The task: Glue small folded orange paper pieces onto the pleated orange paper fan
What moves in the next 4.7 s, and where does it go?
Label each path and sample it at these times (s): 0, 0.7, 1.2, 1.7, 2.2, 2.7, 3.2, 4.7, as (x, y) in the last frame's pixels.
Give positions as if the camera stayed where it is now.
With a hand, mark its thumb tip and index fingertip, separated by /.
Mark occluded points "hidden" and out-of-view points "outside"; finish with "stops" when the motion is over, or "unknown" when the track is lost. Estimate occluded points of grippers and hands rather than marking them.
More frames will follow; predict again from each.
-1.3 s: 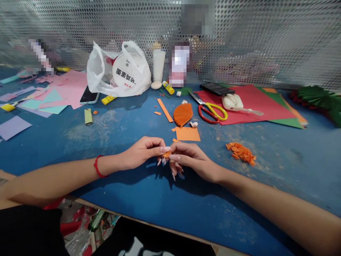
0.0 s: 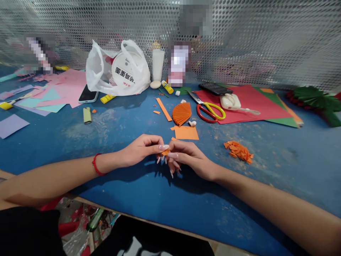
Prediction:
left hand: (172, 147)/(162, 156) (171, 147)/(161, 156) (171, 145)/(162, 156) (170, 145)/(162, 155) (171, 147)/(162, 157) (172, 147)/(162, 157) (172, 148)/(162, 157) (165, 157)/(162, 162)

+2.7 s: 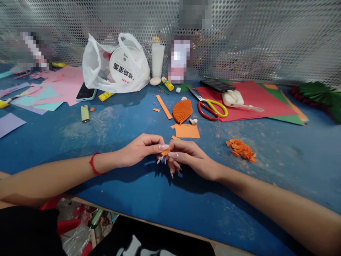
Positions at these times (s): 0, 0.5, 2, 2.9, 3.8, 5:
left hand: (172, 146)/(162, 156) (173, 147)/(162, 156) (165, 156)/(162, 162) (164, 151)/(161, 156) (158, 153)/(159, 158) (164, 154)/(162, 162)
right hand: (168, 153)/(166, 161) (167, 153)/(165, 161) (165, 155)/(169, 157) (171, 149)/(168, 150) stops

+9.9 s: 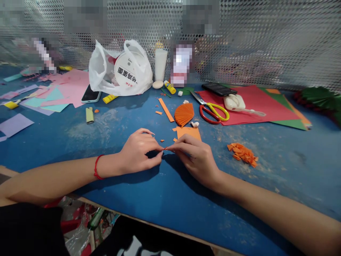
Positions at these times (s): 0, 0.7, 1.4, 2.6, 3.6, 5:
small folded orange paper piece: (164, 149) (164, 146) (167, 145) (166, 145) (166, 143) (166, 150)
left hand: (163, 153)/(163, 153) (163, 148)/(163, 151) (167, 149)/(167, 150) (165, 149)/(168, 149) (165, 145)/(166, 146) (167, 153)/(165, 154)
right hand: (175, 147)/(167, 150) (172, 148)/(169, 148) (172, 147)/(171, 148) (172, 146)/(169, 147) (173, 146)/(172, 143) (170, 150)/(173, 148)

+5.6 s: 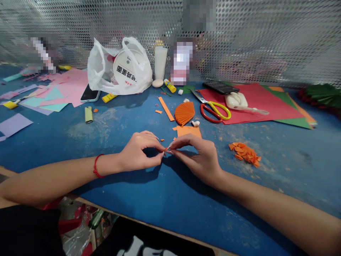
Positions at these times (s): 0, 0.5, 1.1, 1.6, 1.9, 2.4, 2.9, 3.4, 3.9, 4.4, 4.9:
left hand: (165, 154)/(166, 155) (164, 153)/(166, 154) (167, 156)/(164, 157) (168, 158)/(160, 161) (170, 162)/(160, 165) (171, 163)/(159, 162) (171, 169)/(162, 169) (168, 160)/(173, 161) (154, 152)/(180, 162) (163, 179)/(187, 189) (168, 209)/(194, 189)
right hand: (170, 150)/(173, 148) (169, 150)/(173, 147) (170, 154)/(170, 148) (165, 158)/(167, 155) (162, 162)/(166, 163) (163, 159)/(170, 166) (166, 164)/(172, 171) (174, 143)/(177, 155) (172, 141)/(177, 152) (183, 130)/(183, 140) (189, 129)/(190, 135)

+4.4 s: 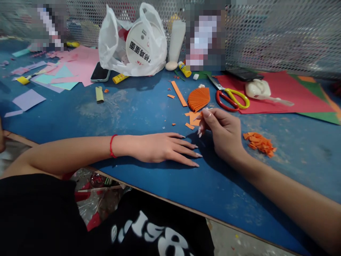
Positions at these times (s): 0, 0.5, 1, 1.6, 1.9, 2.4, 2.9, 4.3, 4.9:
pile of folded orange paper pieces: (260, 143) (260, 143) (260, 143) (255, 142) (255, 143) (224, 146) (207, 151) stops
left hand: (174, 159)/(198, 169) (179, 184)/(206, 169) (177, 201)/(211, 180) (177, 201)/(211, 181) (177, 202)/(211, 181) (176, 201)/(209, 180) (182, 180)/(193, 181) unknown
right hand: (202, 110)/(199, 122) (211, 107)/(208, 116) (288, 136)/(274, 128) (242, 141)/(233, 128) (252, 132)/(245, 129) (217, 130)/(211, 129) (208, 126)/(199, 122) (153, 167)/(154, 128) outside

